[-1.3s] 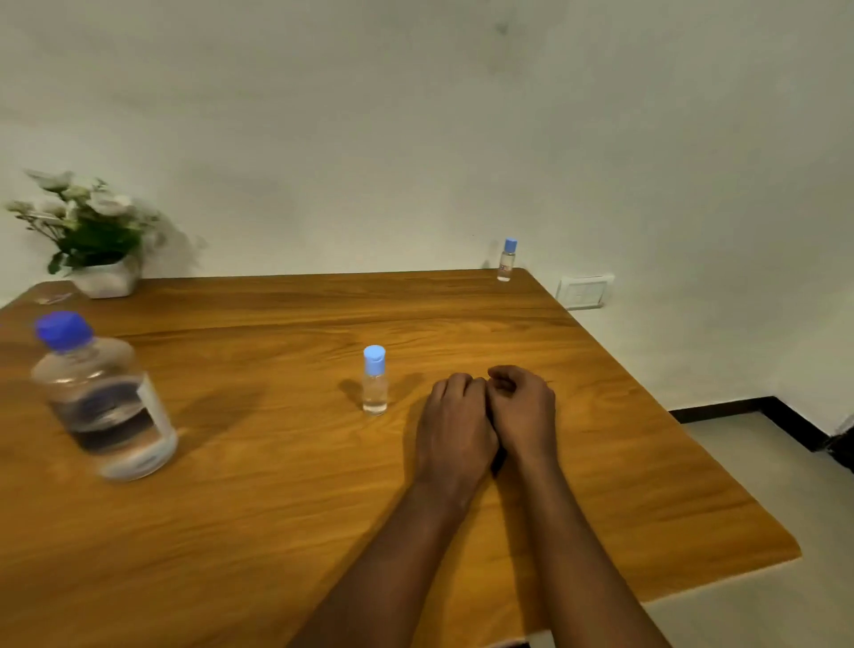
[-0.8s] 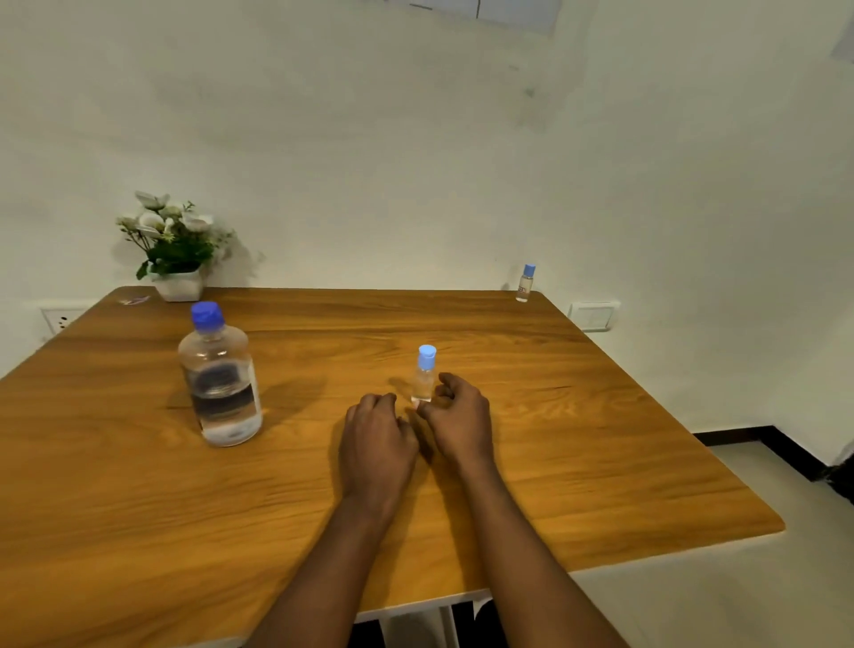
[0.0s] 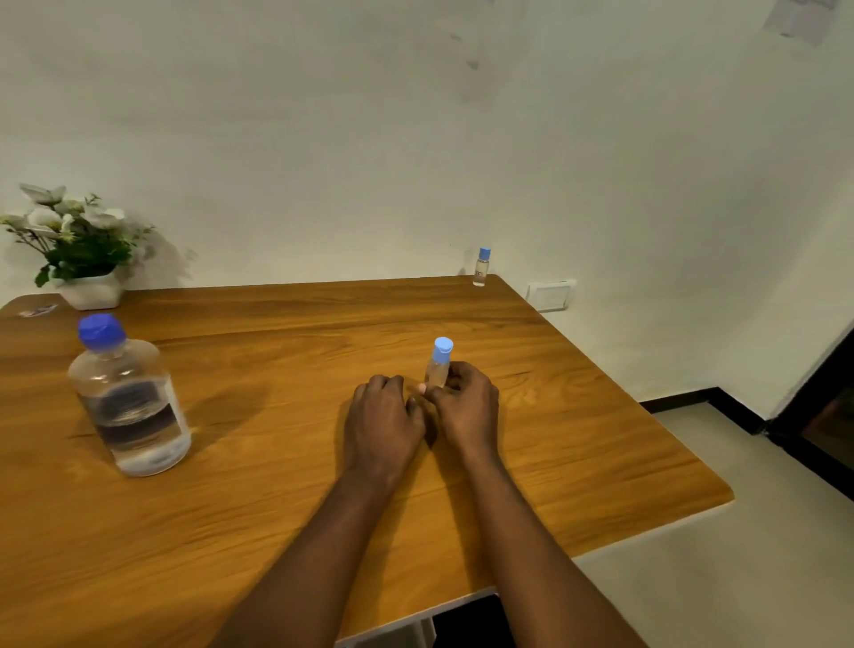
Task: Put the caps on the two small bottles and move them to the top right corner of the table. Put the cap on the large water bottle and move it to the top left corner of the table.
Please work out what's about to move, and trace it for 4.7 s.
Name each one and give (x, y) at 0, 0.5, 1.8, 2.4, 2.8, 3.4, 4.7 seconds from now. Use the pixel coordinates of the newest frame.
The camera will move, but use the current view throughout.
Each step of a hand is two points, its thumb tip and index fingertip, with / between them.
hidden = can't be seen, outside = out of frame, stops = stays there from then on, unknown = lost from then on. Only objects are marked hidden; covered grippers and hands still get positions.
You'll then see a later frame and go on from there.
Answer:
small clear bottle with light blue cap: (439, 366) (477, 328) (463, 266) stops
large water bottle with dark blue cap: (131, 399) (131, 399) (131, 399) (131, 399) (131, 399) (131, 399) (188, 324)
left hand: (412, 391)/(398, 374) (440, 349)/(430, 340) (453, 280)/(442, 282) (445, 322)/(434, 324) (390, 369)/(386, 367) (132, 496)/(124, 485) (144, 368)/(116, 351)
right hand: (418, 387)/(431, 377) (461, 343)/(474, 332) (458, 280)/(469, 280) (449, 329)/(457, 319) (397, 375)/(409, 358) (139, 465)/(207, 384) (159, 366)/(201, 330)

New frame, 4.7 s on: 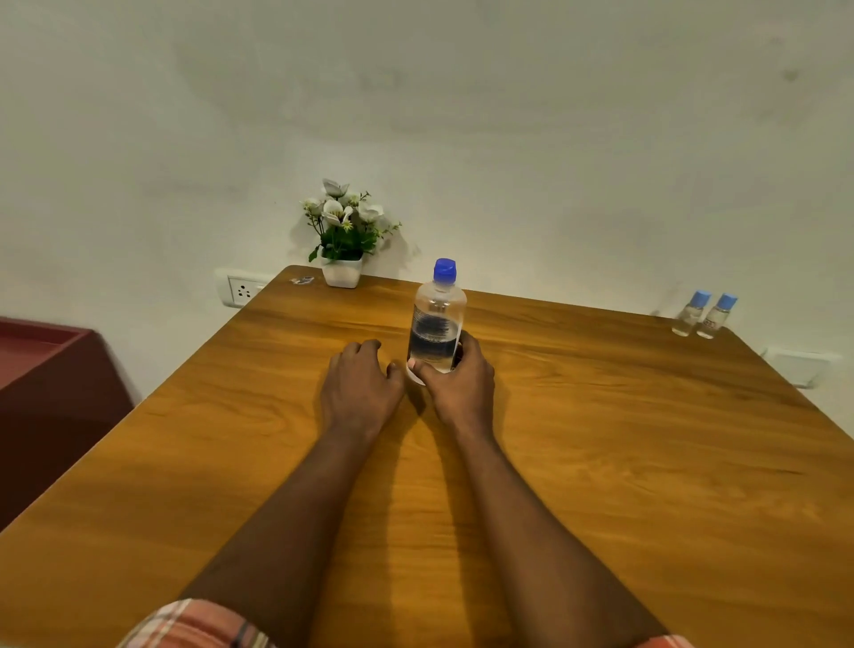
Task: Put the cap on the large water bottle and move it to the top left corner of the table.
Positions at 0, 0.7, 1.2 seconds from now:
large water bottle with dark blue cap: (436, 325) (416, 266) (407, 256)
left hand: (396, 358)/(373, 335) (395, 303)/(379, 293) (390, 292)/(377, 285)
right hand: (407, 359)/(442, 332) (395, 292)/(424, 276) (387, 283)/(416, 267)

